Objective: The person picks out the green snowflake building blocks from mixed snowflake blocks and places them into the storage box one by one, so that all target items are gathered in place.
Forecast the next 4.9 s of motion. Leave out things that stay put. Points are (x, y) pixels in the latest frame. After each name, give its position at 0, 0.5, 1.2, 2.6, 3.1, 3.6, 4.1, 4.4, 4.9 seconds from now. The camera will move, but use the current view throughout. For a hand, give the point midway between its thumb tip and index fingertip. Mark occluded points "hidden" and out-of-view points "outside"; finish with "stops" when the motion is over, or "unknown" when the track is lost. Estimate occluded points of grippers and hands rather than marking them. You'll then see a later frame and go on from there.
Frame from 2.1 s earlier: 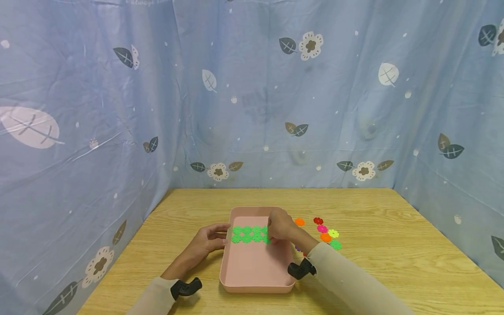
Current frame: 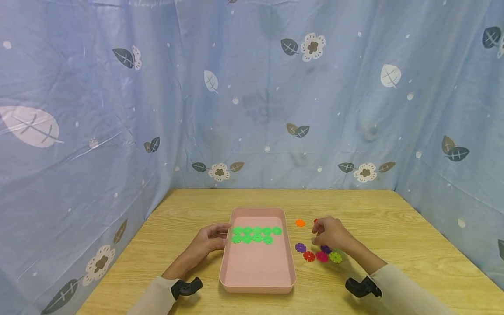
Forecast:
green snowflake block: hidden hidden (335, 244) (312, 226) (293, 222) (282, 226) (275, 232) (277, 237) (280, 240)
right hand: (315, 241) (331, 244) (339, 248) (315, 226) (296, 221) (284, 224) (278, 230) (279, 234) (279, 237)

